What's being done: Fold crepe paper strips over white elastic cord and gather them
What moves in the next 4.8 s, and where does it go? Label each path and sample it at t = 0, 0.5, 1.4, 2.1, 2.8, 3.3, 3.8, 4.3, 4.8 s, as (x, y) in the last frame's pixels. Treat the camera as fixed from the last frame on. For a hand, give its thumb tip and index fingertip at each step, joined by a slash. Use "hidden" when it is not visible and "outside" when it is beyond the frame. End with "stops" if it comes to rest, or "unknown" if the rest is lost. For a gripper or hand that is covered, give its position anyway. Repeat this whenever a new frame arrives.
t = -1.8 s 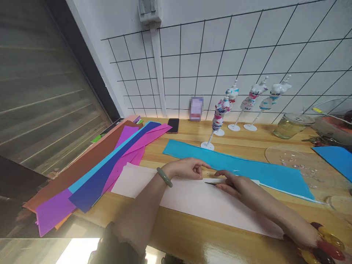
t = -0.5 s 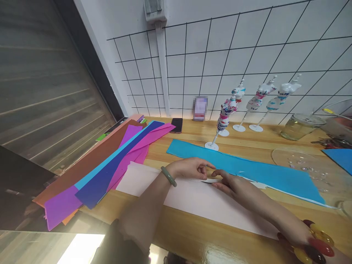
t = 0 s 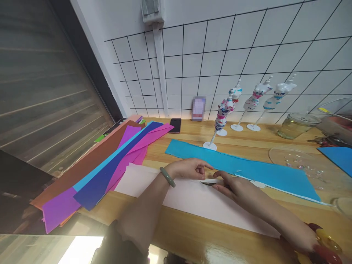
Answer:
small black thread snips: (211, 184) (272, 201) (326, 213) (252, 196) (245, 194) (237, 190) (234, 190) stops
pale pink crepe paper sheet: (196, 197) (198, 196) (236, 209) (227, 206) stops
left hand: (206, 180)/(215, 171) (204, 181)/(208, 171) (233, 183)/(226, 186) (225, 184)/(222, 188) (224, 184)/(223, 188) (224, 184)/(223, 188) (224, 185)/(223, 188) (224, 185)/(222, 187) (217, 183)/(214, 187)
right hand: (218, 186)/(215, 181) (265, 203)/(268, 205) (319, 216)/(316, 216) (257, 201)/(245, 197) (250, 195)/(259, 199) (243, 192)/(250, 194) (239, 190)/(244, 194) stops

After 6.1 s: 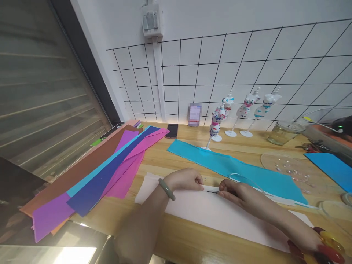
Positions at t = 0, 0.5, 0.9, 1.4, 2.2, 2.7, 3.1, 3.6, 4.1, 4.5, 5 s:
small black thread snips: (216, 192) (216, 190) (216, 190) (211, 190) (207, 188) (208, 188) (205, 188) (207, 188) (198, 186) stops
left hand: (202, 189)/(203, 191) (202, 189)/(200, 189) (199, 188)/(198, 188) (198, 188)/(197, 187) (195, 188)/(197, 185) (192, 184)/(193, 184) (190, 183)/(191, 184) (189, 183)/(191, 184) (189, 184)/(191, 184) (187, 185)/(191, 182) (183, 182)/(189, 178)
right hand: (221, 192)/(222, 196) (221, 191)/(222, 195) (221, 191)/(222, 193) (215, 191)/(216, 191) (211, 188)/(212, 190) (212, 188)/(213, 191) (210, 189)/(213, 192) (210, 189)/(213, 191) (201, 185)/(203, 189) stops

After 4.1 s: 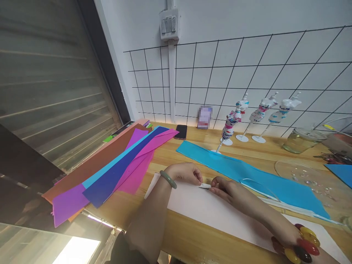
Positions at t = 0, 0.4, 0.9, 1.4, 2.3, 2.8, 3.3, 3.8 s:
small black thread snips: (209, 188) (209, 188) (209, 188) (206, 187) (201, 185) (202, 185) (202, 185) (197, 184)
pale pink crepe paper sheet: (225, 208) (225, 208) (225, 208) (225, 209) (224, 209) (223, 211) (218, 210) (217, 211)
left hand: (200, 185)/(201, 185) (198, 186)/(201, 183) (193, 183)/(200, 180) (194, 183)/(199, 179) (193, 183)/(201, 178) (191, 181)/(198, 177) (181, 181)/(184, 180) (181, 180)/(185, 177)
right hand: (213, 188)/(214, 192) (213, 187)/(214, 191) (213, 187)/(214, 191) (209, 187)/(210, 190) (204, 185)/(205, 188) (206, 185)/(206, 188) (207, 185)/(208, 189) (201, 184)/(203, 187)

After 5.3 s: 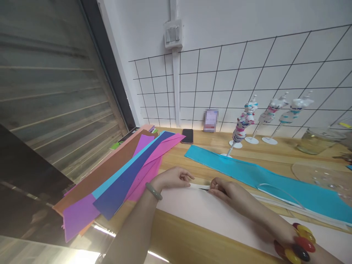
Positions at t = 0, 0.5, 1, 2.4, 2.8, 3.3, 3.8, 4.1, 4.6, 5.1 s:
small black thread snips: (207, 190) (206, 192) (200, 189) (197, 188) (196, 187) (196, 188) (191, 187) (190, 187) (189, 186) (184, 185)
left hand: (191, 187)/(194, 180) (189, 186)/(193, 180) (189, 186)/(193, 180) (186, 183)/(192, 178) (186, 184)/(192, 178) (186, 183)/(191, 177) stops
right hand: (211, 190)/(215, 193) (211, 191)/(215, 194) (204, 189)/(206, 190) (201, 188)/(203, 189) (199, 188)/(201, 188) (199, 188)/(202, 190) (194, 186)/(197, 189) (194, 186)/(196, 189) (193, 186)/(196, 189) (188, 184)/(191, 187)

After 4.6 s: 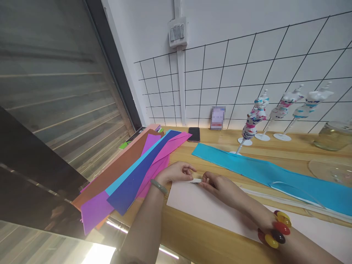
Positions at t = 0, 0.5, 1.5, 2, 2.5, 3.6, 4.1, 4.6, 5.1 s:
small black thread snips: (198, 183) (193, 182) (190, 182) (189, 180) (189, 179) (186, 179) (186, 179) (182, 178) (183, 176)
pale pink crepe paper sheet: (243, 218) (240, 219) (238, 218) (237, 218) (235, 217) (233, 217) (232, 217) (230, 216) (230, 216)
left hand: (194, 181)/(197, 173) (195, 180)/(197, 173) (188, 178)/(192, 170) (190, 178)/(193, 169) (189, 177)/(192, 169) (186, 175)/(189, 168) (186, 176)/(189, 168) (186, 175)/(189, 168) (186, 174)/(189, 163)
right hand: (203, 183)/(205, 186) (197, 181)/(200, 184) (195, 181)/(198, 184) (191, 179)/(194, 182) (191, 179)/(194, 183) (188, 178)/(192, 181) (187, 178)/(191, 181) (184, 177)/(188, 180) (185, 176)/(189, 180)

